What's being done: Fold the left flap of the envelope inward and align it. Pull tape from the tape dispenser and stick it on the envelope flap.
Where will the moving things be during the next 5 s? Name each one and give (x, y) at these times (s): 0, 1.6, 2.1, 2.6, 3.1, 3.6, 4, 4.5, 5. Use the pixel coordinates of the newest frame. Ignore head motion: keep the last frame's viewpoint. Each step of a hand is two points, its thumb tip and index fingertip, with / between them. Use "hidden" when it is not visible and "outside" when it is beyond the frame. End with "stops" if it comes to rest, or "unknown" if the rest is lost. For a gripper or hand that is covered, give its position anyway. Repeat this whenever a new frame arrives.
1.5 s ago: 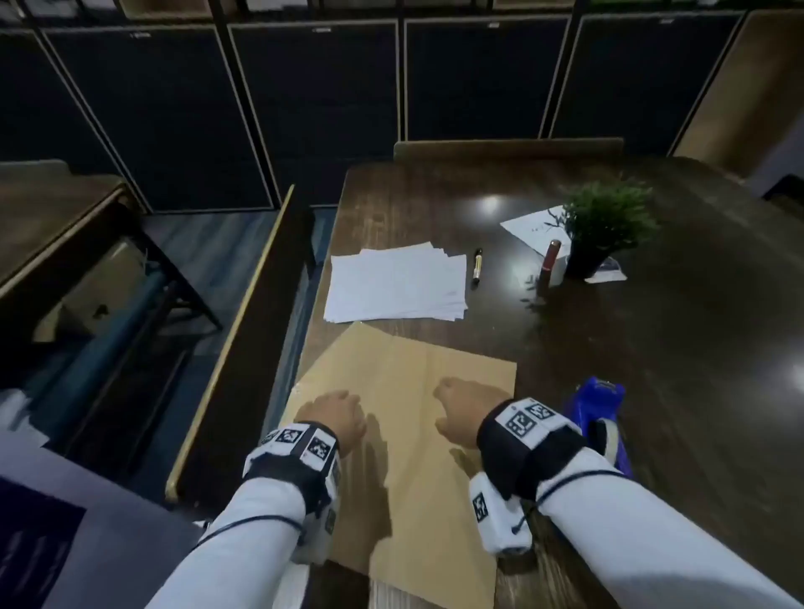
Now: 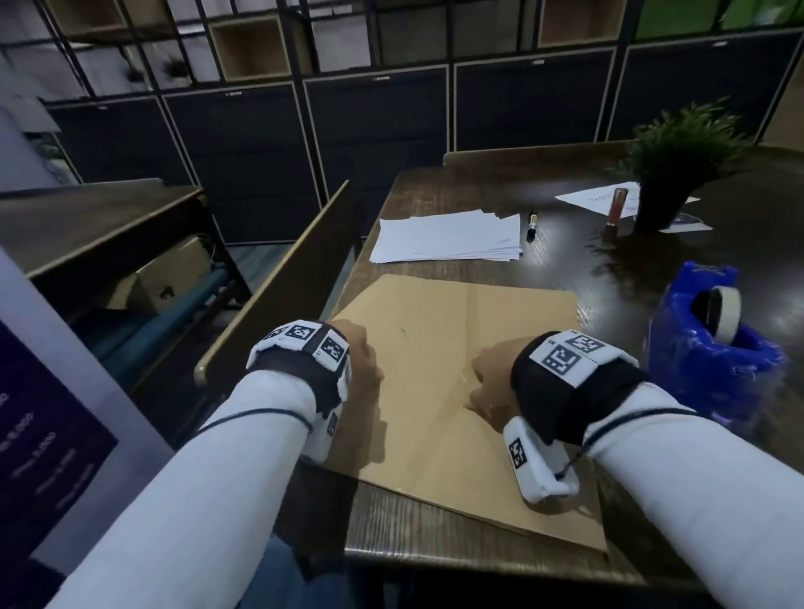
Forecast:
brown paper envelope: (440, 389) (441, 383) (560, 394) stops
blue tape dispenser: (710, 352) (710, 352) (710, 352) (678, 349) (649, 346) (621, 335) (614, 331) (631, 346) (602, 356)
left hand: (385, 371)/(360, 357) (402, 419)/(398, 406) (538, 326)/(524, 317) (675, 344)/(666, 336) (638, 347)/(621, 320) (588, 313)/(597, 277) (579, 281)/(593, 270) (634, 309)/(650, 317) (602, 317)/(608, 337)
right hand: (477, 400)/(484, 384) (442, 393)/(451, 371) (515, 355)/(516, 317) (725, 295)/(772, 289) (640, 300)/(682, 288) (731, 292)/outside (736, 296)/(753, 319) (761, 308)/(748, 352) (655, 338)/(675, 372)

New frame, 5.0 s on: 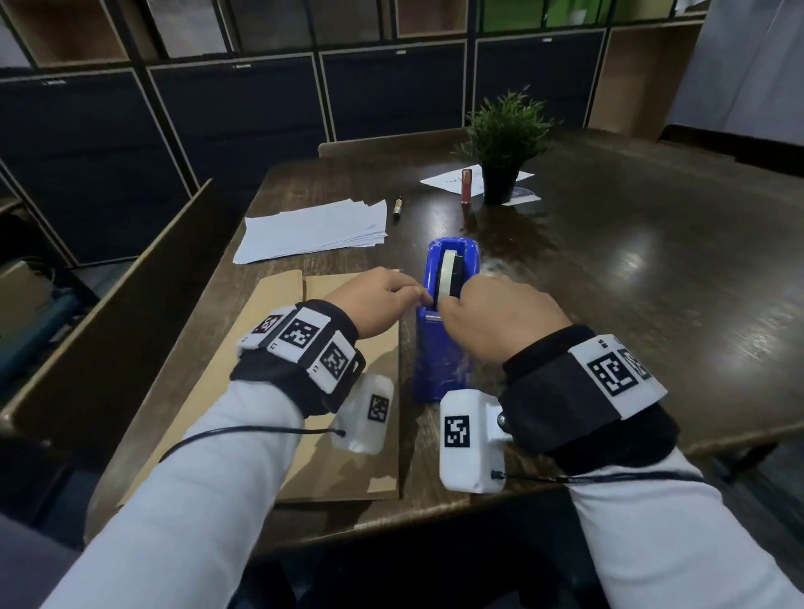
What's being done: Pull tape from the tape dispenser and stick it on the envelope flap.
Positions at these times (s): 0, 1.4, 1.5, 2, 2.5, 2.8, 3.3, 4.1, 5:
left hand: (419, 286)/(432, 303) (428, 293)/(433, 302) (430, 288)/(433, 300) (448, 289)/(443, 303) (445, 285)/(447, 296) (444, 283)/(450, 294) (442, 292)/(449, 305) (440, 309)/(445, 322) (438, 315)/(439, 333)
right hand: (450, 297)/(469, 323) (427, 238)/(463, 245) (425, 238)/(462, 246) (424, 234)/(463, 249) (426, 230)/(457, 255) (428, 227)/(458, 254) (431, 224)/(460, 253) (427, 226)/(459, 252) (426, 231)/(462, 252)

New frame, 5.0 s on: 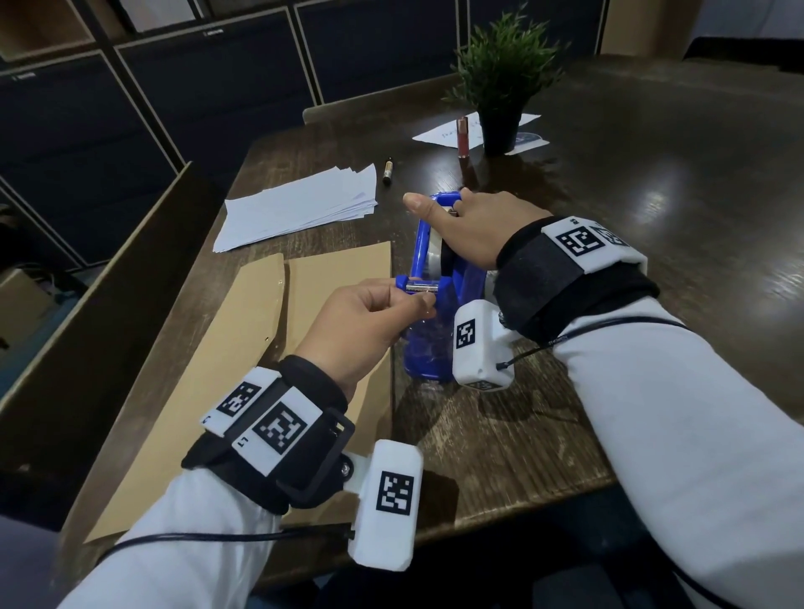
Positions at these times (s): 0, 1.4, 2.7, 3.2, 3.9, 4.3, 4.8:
blue tape dispenser: (436, 290) (452, 275) stops
strip of clear tape: (423, 294) (298, 275) (279, 346) (272, 407) (200, 484) (193, 506) (190, 504)
left hand: (427, 297)/(429, 320) (281, 318)/(304, 294) (193, 408)/(221, 409) (221, 474)/(252, 397) (197, 498)/(231, 434) (193, 506)/(225, 440) (191, 510)/(225, 447)
right hand: (406, 195)/(456, 216) (297, 257)/(295, 258) (276, 327)/(280, 340) (279, 387)/(278, 394) (200, 467)/(202, 471) (193, 484)/(202, 482) (189, 480)/(195, 481)

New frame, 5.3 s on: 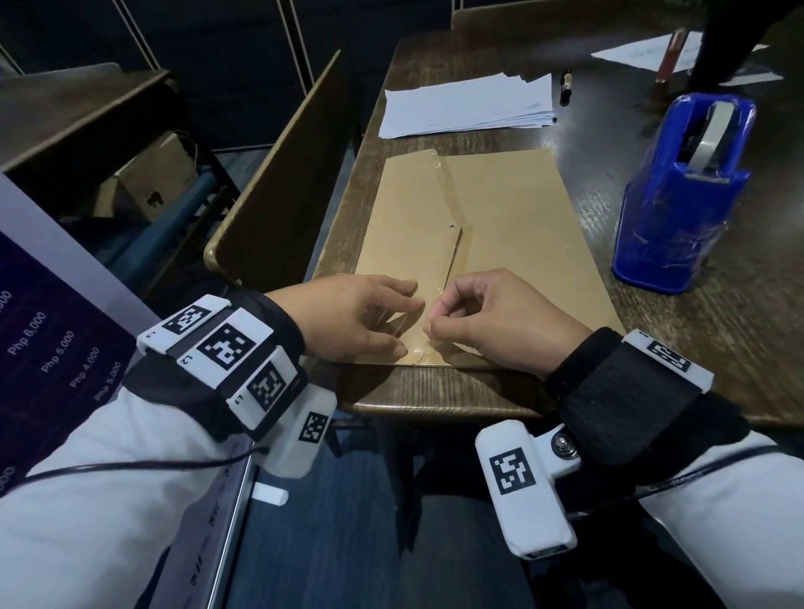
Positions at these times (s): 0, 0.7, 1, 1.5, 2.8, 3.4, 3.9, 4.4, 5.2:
left hand: (407, 347)/(431, 300) (411, 352)/(419, 327) (420, 342)/(413, 339) (428, 359)/(416, 336) (428, 360)/(421, 325) (415, 367)/(413, 318) (413, 367)/(412, 320) (414, 367)/(419, 319) (381, 353)/(398, 314)
right hand: (426, 327)/(428, 329) (427, 332)/(430, 333) (426, 332)/(429, 333) (426, 333)/(427, 336) (439, 315)/(445, 300) (406, 360)/(452, 327) (416, 335)/(456, 310) (419, 327)/(456, 310) (524, 216)/(531, 223)

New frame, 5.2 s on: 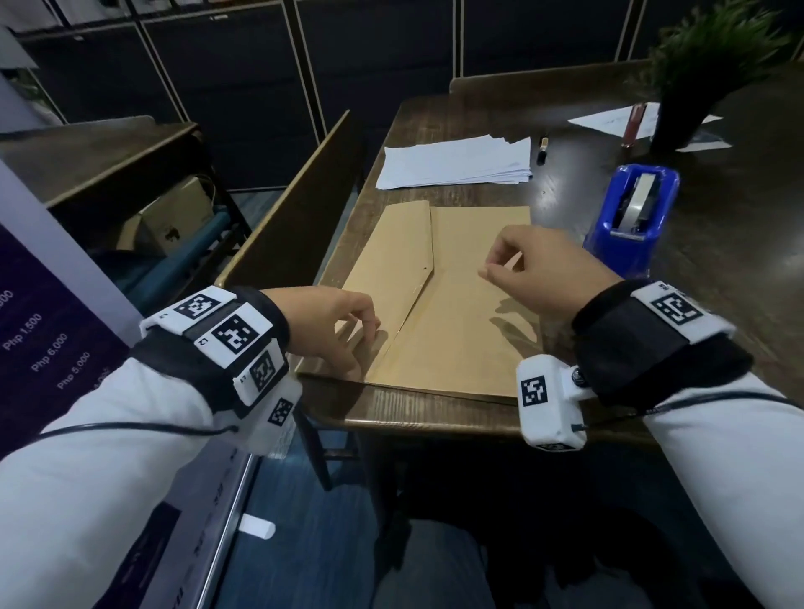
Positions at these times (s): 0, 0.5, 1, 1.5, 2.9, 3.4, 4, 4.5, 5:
blue tape dispenser: (632, 226) (623, 247) (623, 250) (614, 262) stops
left hand: (360, 374)/(376, 341) (533, 234)/(533, 241) (619, 206)/(627, 231) (594, 230)/(617, 244) (614, 236)/(613, 247) (609, 258)/(617, 271) (614, 274)/(614, 290) (609, 281)/(594, 295) (608, 280)/(588, 295)
right hand: (482, 261)/(489, 267) (646, 195)/(634, 190) (652, 167)/(647, 201) (642, 178)/(642, 239) (627, 173)/(653, 238) (624, 171)/(657, 245) (622, 171)/(655, 246) stops

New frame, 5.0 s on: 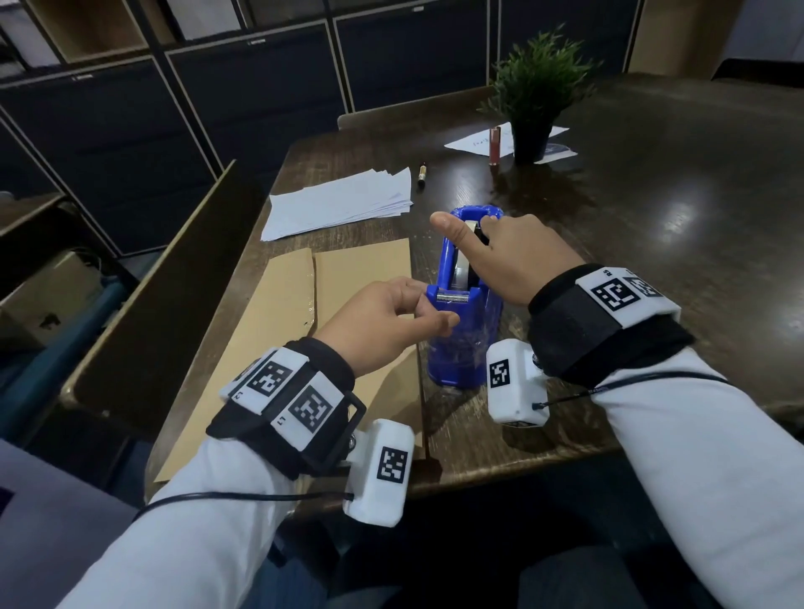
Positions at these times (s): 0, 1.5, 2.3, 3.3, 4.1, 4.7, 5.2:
strip of clear tape: (452, 310) (272, 320) (251, 391) (256, 426) (258, 428) stops
left hand: (452, 318)/(435, 338) (273, 335)/(284, 340) (236, 400)/(251, 374) (239, 425)/(255, 396) (247, 435)/(256, 397) (258, 448)/(256, 394) (259, 450)/(257, 394)
right hand: (440, 218)/(489, 279) (270, 304)/(275, 310) (247, 373)/(256, 386) (253, 400)/(269, 411) (252, 407)/(263, 417) (246, 411)/(253, 422) (251, 414)/(260, 422)

